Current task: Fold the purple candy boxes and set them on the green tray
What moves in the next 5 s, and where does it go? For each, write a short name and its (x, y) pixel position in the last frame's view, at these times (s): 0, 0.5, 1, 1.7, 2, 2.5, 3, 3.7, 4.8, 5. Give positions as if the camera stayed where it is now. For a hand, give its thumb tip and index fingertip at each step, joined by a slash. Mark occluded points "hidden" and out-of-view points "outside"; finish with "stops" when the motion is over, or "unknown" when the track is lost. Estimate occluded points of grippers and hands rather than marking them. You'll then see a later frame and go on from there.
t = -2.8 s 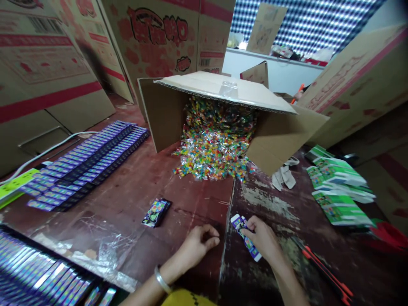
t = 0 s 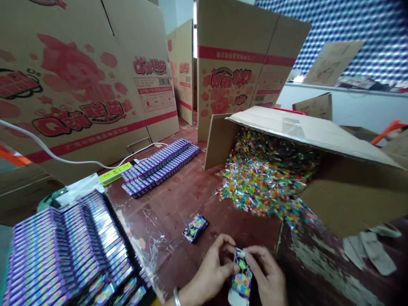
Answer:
purple candy box: (241, 277) (242, 275) (244, 275) (243, 260) (258, 268) (259, 266) (257, 265) (254, 268) (230, 258) (209, 232)
small wrapped candy: hidden hidden hidden (292, 242) (267, 254) (259, 251) hidden hidden hidden hidden
left hand: (241, 273)/(236, 251) (236, 272)/(240, 246) (236, 264)/(234, 255) (233, 273)/(237, 258) (246, 283)/(253, 263) (251, 279)/(251, 269) (250, 276)/(247, 252) (248, 266)/(241, 246) (227, 253)/(226, 236) (194, 220)/(191, 207)
right hand: (249, 258)/(250, 254) (245, 253)/(249, 260) (256, 252)/(255, 249) (298, 239)/(297, 242) (268, 248)/(273, 256) (263, 247)/(262, 253) (259, 248)/(254, 254) (257, 254)/(258, 250) (225, 276)/(229, 238) (201, 249)/(212, 220)

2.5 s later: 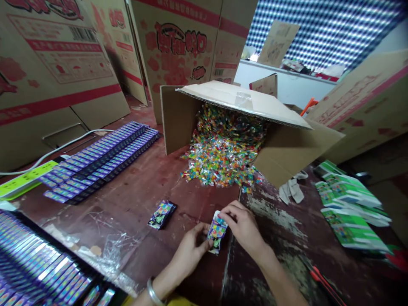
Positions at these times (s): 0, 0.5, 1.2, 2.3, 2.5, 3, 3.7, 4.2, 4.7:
purple candy box: (162, 213) (162, 213) (162, 213) (162, 213) (162, 213) (161, 218) (178, 227) (178, 225) (87, 202)
purple candy box: (217, 232) (215, 232) (211, 236) (193, 234) (170, 217) (162, 214) (177, 223) (177, 221) (85, 197)
purple candy box: (164, 218) (164, 218) (164, 218) (164, 218) (164, 218) (160, 224) (177, 231) (176, 231) (81, 210)
left hand: (214, 242)/(215, 234) (213, 240)/(211, 222) (211, 234)/(204, 219) (192, 230)/(191, 215) (155, 210)/(151, 198) (163, 216)/(161, 211) (177, 230)/(179, 215) (175, 239)/(178, 219) (92, 208)/(80, 204)
right hand: (223, 213)/(222, 219) (219, 216)/(216, 222) (218, 221)/(220, 217) (192, 249)/(193, 216) (166, 234)/(175, 204) (159, 227)/(167, 204) (194, 238)/(182, 212) (190, 226)/(178, 215) (185, 218)/(181, 204)

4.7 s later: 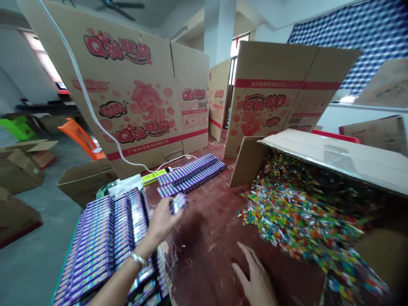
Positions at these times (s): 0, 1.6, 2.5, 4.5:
purple candy box: (178, 203) (169, 177) (167, 179) hidden
purple candy box: (180, 200) (170, 177) (168, 178) hidden
purple candy box: (177, 207) (167, 178) (165, 180) hidden
left hand: (182, 210)/(176, 203) (175, 187)/(166, 174) (172, 188)/(162, 171) outside
right hand: (239, 264)/(238, 244) (239, 269)/(235, 261) (240, 268)/(236, 262) outside

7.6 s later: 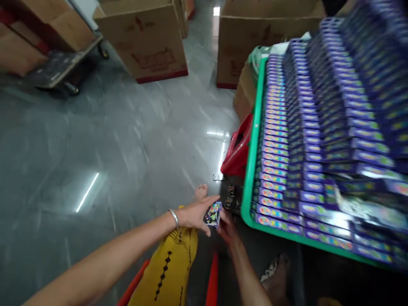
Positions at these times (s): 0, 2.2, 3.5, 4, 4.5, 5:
purple candy box: (213, 214) (205, 199) stops
purple candy box: hidden (219, 207) (219, 207) (219, 207) (218, 206) (208, 194)
left hand: (211, 238)/(221, 199) (209, 210)/(209, 194) (209, 204)/(209, 191) (209, 208)/(209, 194) unknown

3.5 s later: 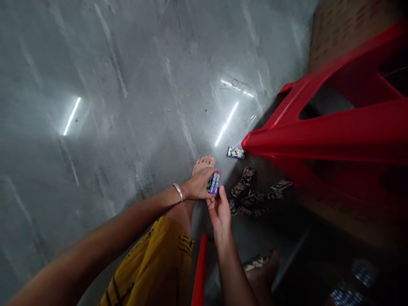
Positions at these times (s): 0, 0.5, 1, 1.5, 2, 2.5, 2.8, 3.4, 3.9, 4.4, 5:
purple candy box: (212, 182) (211, 184) (212, 186) (212, 187) (211, 183) (212, 182) (210, 184) (199, 290) hidden hidden hidden
purple candy box: (217, 183) (215, 185) (216, 186) (216, 188) (216, 184) (216, 183) (213, 185) (217, 286) hidden hidden hidden
purple candy box: (233, 207) (233, 207) (232, 204) (225, 190) (228, 186) (219, 183) (217, 185) hidden hidden hidden hidden
right hand: (220, 189)/(216, 187) (226, 213)/(229, 214) (226, 203)/(232, 200) (230, 191)/(226, 185) (236, 188)/(234, 185) (221, 185)/(217, 183) (219, 186)/(216, 185) unknown

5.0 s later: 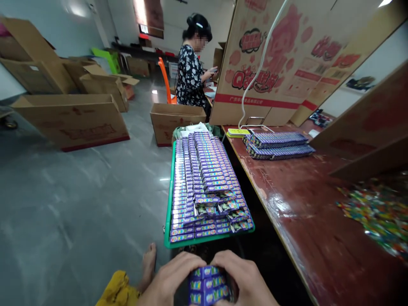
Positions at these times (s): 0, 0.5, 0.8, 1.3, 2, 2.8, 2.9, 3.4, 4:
purple candy box: (196, 286) (206, 259) (213, 201) (208, 149) (209, 147) (209, 147) (209, 147) hidden hidden
purple candy box: (209, 286) (209, 269) (215, 207) (209, 153) (211, 149) (211, 149) (211, 149) hidden hidden
purple candy box: (221, 284) (212, 281) (217, 213) (209, 157) (212, 152) (212, 152) (212, 152) hidden hidden
right hand: (217, 305)/(212, 275) (218, 293)/(214, 253) (225, 222)/(223, 198) (215, 153)/(211, 145) (219, 151)/(219, 133) unknown

